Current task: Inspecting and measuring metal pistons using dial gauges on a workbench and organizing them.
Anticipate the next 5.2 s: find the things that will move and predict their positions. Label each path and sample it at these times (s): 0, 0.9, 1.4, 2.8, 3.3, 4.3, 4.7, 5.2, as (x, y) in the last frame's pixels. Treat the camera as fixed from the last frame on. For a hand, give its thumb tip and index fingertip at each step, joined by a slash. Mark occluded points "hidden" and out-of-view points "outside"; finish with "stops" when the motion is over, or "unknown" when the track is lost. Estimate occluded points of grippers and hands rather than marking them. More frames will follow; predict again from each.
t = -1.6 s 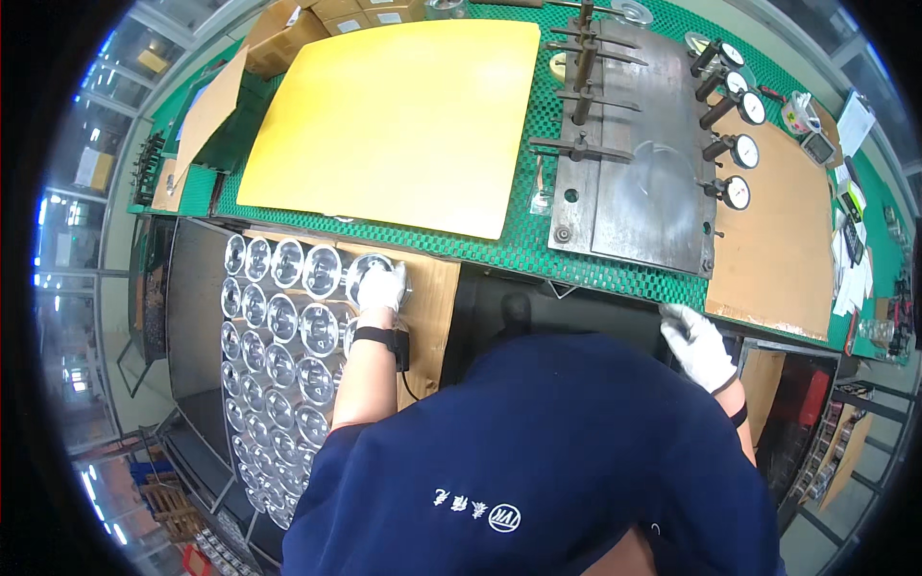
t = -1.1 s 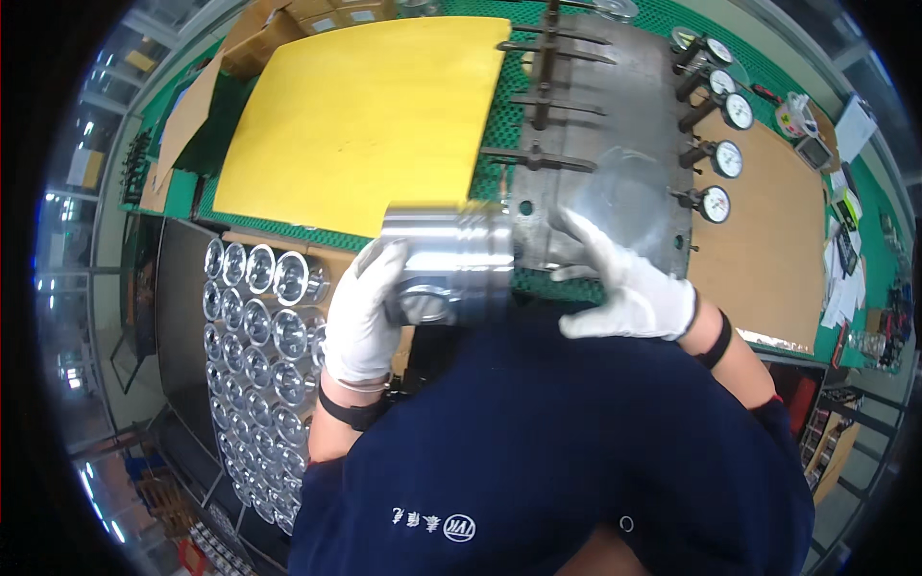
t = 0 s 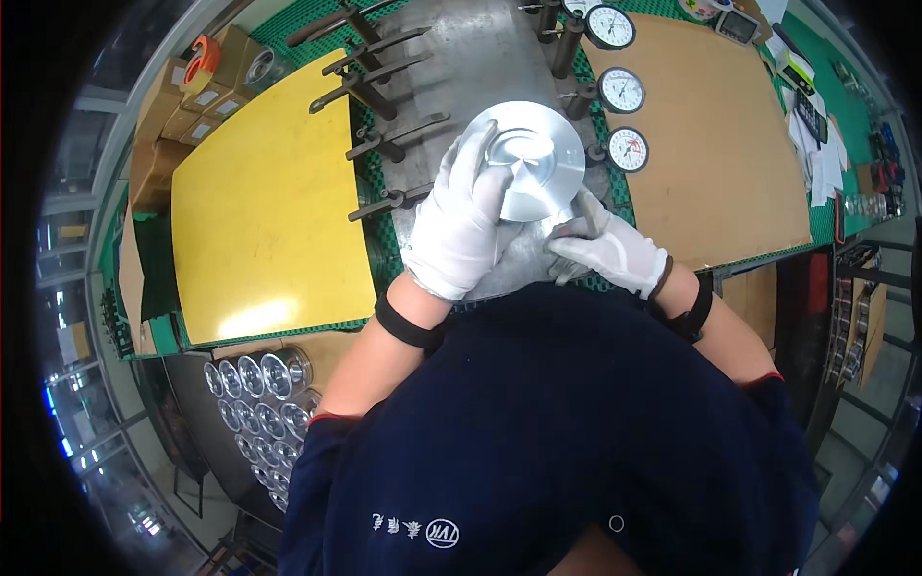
metal piston: (523, 161) (519, 155) (522, 179) (634, 54) stops
metal piston: hidden hidden hidden (354, 410) (361, 340) (525, 165) (523, 158) (526, 157)
left hand: (517, 214)/(508, 173) (515, 201)/(506, 165) (531, 214)/(513, 158) (348, 395)/(338, 401) (326, 334)/(354, 294) (516, 213)/(506, 163) (511, 203)/(503, 159) (514, 201)/(507, 161)
right hand: (553, 245)/(563, 185) (549, 238)/(566, 176) (569, 257)/(588, 169) (732, 113)/(721, 104) (475, 352)/(434, 222) (548, 243)/(564, 180) (548, 234)/(568, 165) (551, 237)/(569, 171)

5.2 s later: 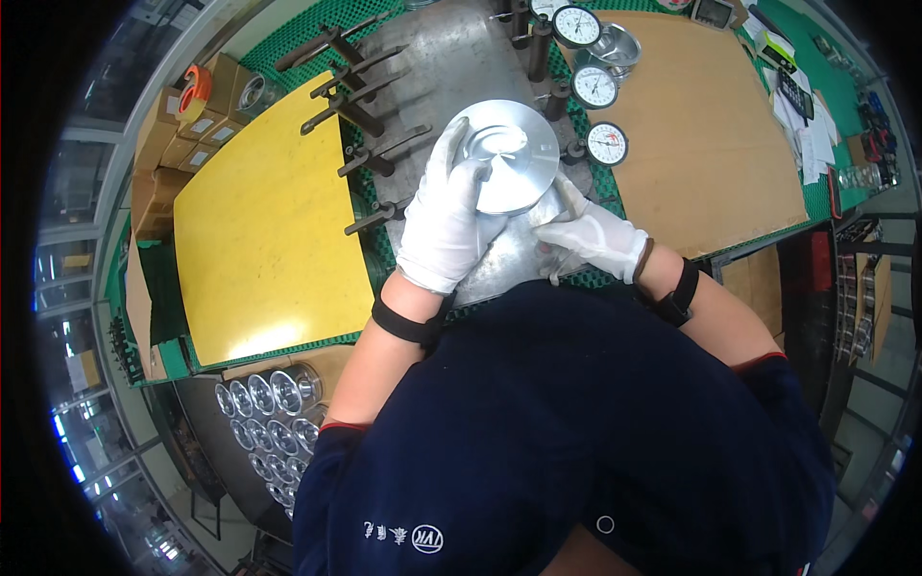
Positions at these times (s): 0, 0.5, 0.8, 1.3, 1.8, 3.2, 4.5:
metal piston: (500, 158) (702, 124) (690, 86) (661, 61) stops
metal piston: (308, 439) (308, 439) (308, 439) (308, 439) (310, 431) (486, 179) (503, 148)
left hand: (498, 203)/(485, 165) (564, 192)/(553, 127) (470, 287)/(464, 272) (394, 386)/(371, 387) (325, 407)/(325, 415) (492, 237)/(482, 193) (503, 203)/(482, 167)
right hand: (537, 235)/(551, 171) (705, 133)/(678, 114) (710, 89)/(702, 95) (687, 69)/(678, 76) (737, 147)/(724, 144) (522, 241)/(513, 140) (535, 235)/(551, 166)

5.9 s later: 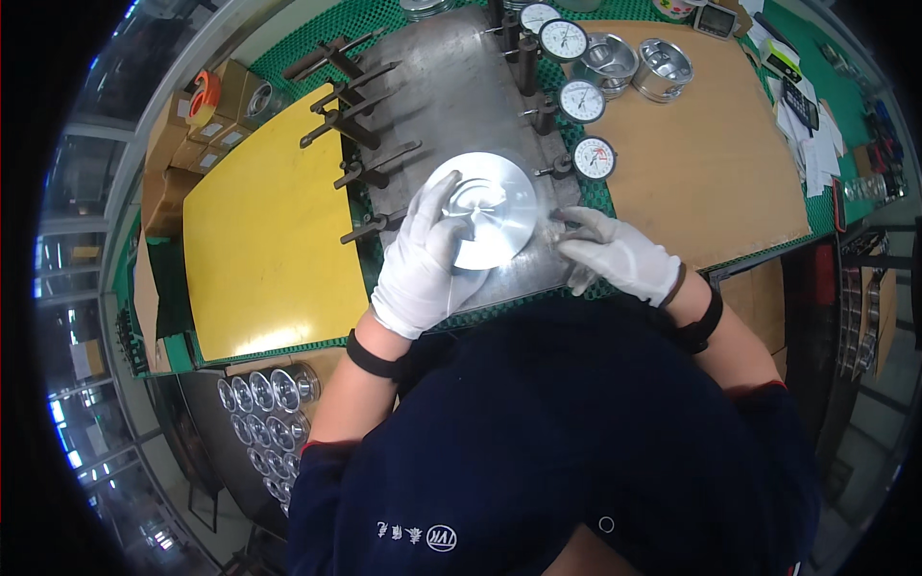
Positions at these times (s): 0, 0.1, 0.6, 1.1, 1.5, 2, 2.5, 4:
metal piston: (480, 212) (487, 211) (492, 179) (490, 176) (489, 175) (521, 226) (726, 133) (698, 80)
left hand: (480, 257)/(468, 224) (483, 253)/(466, 220) (495, 225)/(464, 183) (494, 221)/(465, 182) (491, 222)/(463, 180) (503, 239)/(468, 173) (497, 265)/(497, 243) (345, 461)/(324, 459)
right hand: (562, 244)/(556, 221) (543, 255)/(546, 216) (525, 260)/(542, 199) (525, 258)/(547, 195) (522, 254)/(546, 191) (560, 245)/(583, 144) (742, 145)/(733, 154) (778, 174)/(772, 177)

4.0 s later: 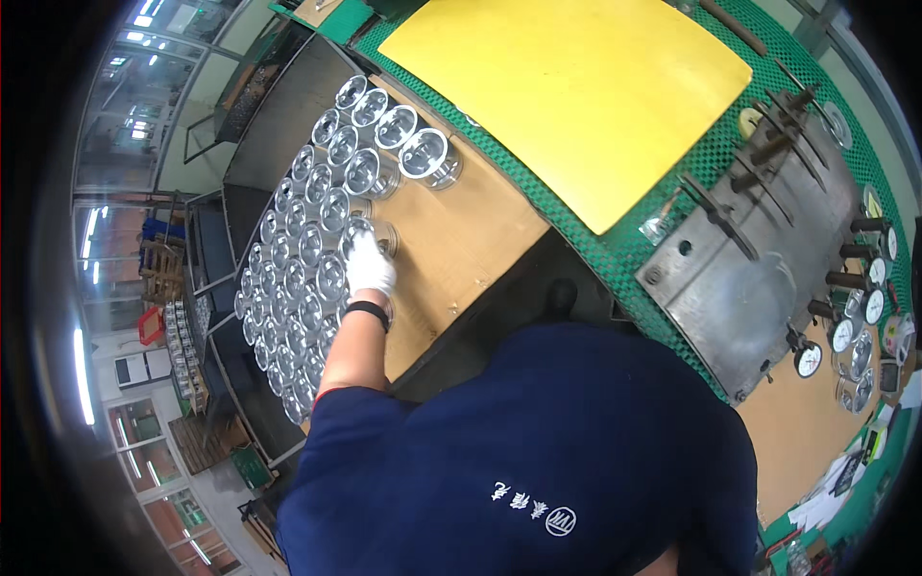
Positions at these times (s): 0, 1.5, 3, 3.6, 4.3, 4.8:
metal piston: (369, 240) (419, 233) (470, 191) stops
metal piston: (370, 174) (385, 194) (423, 223) stops
left hand: (382, 252)/(368, 229) (404, 226)/(388, 206) (464, 280)/(466, 256) (438, 294)/(444, 269) (355, 282)/(333, 265) (369, 286)/(340, 261)
right hand: (802, 481)/(796, 477) (718, 422)/(736, 418) (655, 358)/(656, 340) (623, 403)/(629, 404) (541, 494)/(546, 491) (563, 461)/(565, 457)

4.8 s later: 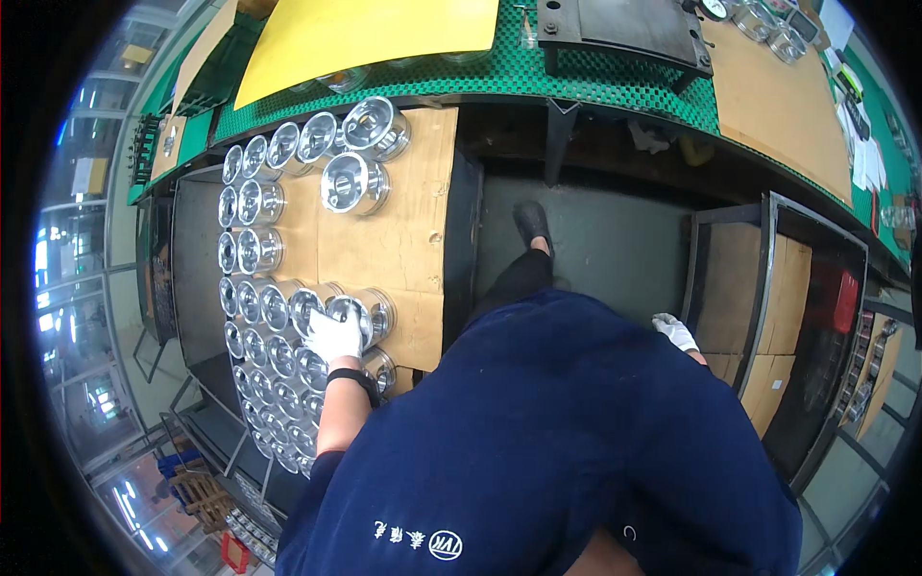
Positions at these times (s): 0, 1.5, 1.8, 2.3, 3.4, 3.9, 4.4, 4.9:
metal piston: (360, 318) (374, 257) (374, 257) (370, 258) (448, 117) outside outside outside
metal piston: (311, 310) (323, 258) stops
left hand: (350, 307)/(310, 308) (447, 247)/(440, 215) (437, 247)/(433, 213) (413, 240)/(401, 231) (453, 132)/(450, 138) (667, 22)/(630, 0) (625, 22)/outside (633, 8)/outside
right hand: (656, 320)/(654, 319) (692, 231)/(691, 233) (731, 235)/(725, 230) (721, 241)/(719, 240) (669, 85)/(650, 77) (687, 27)/outside (660, 4)/outside (656, 37)/(669, 33)

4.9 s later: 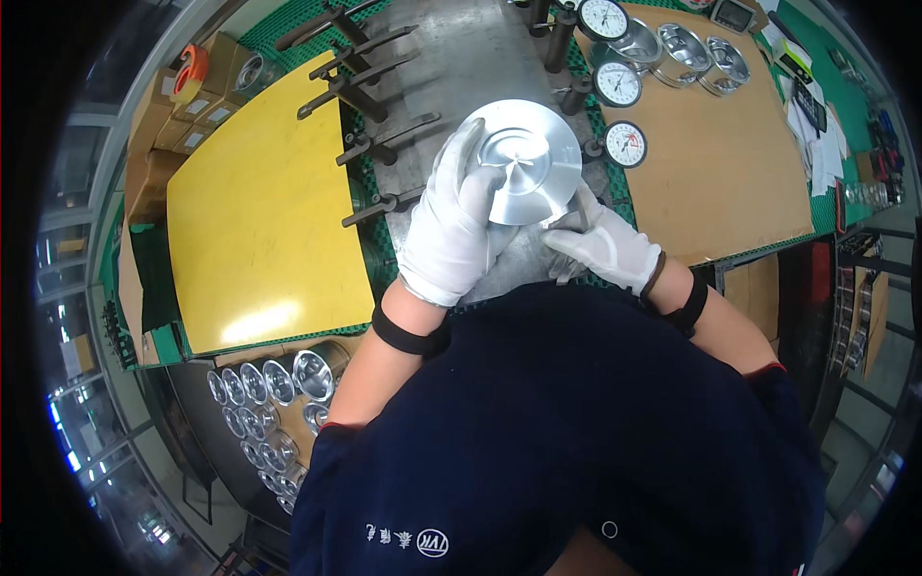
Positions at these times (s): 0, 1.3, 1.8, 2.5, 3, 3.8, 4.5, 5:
metal piston: (320, 372) (320, 372) (320, 372) (320, 372) (321, 367) (466, 238) (520, 166) (517, 158)
metal piston: (520, 163) (616, 208) (765, 124) (754, 73) stops
left hand: (509, 212)/(500, 167) (533, 245)/(518, 163) (508, 286)/(494, 256) (390, 355)/(353, 357) (345, 357)/(319, 355) (481, 291)/(414, 214) (516, 212)/(499, 173) (516, 204)/(496, 162)
right hand: (547, 238)/(568, 174) (631, 220)/(633, 140) (765, 132)/(758, 141) (770, 122)/(758, 120) (751, 130)/(734, 119) (502, 293)/(484, 157) (555, 246)/(561, 180) (552, 237)/(564, 173)

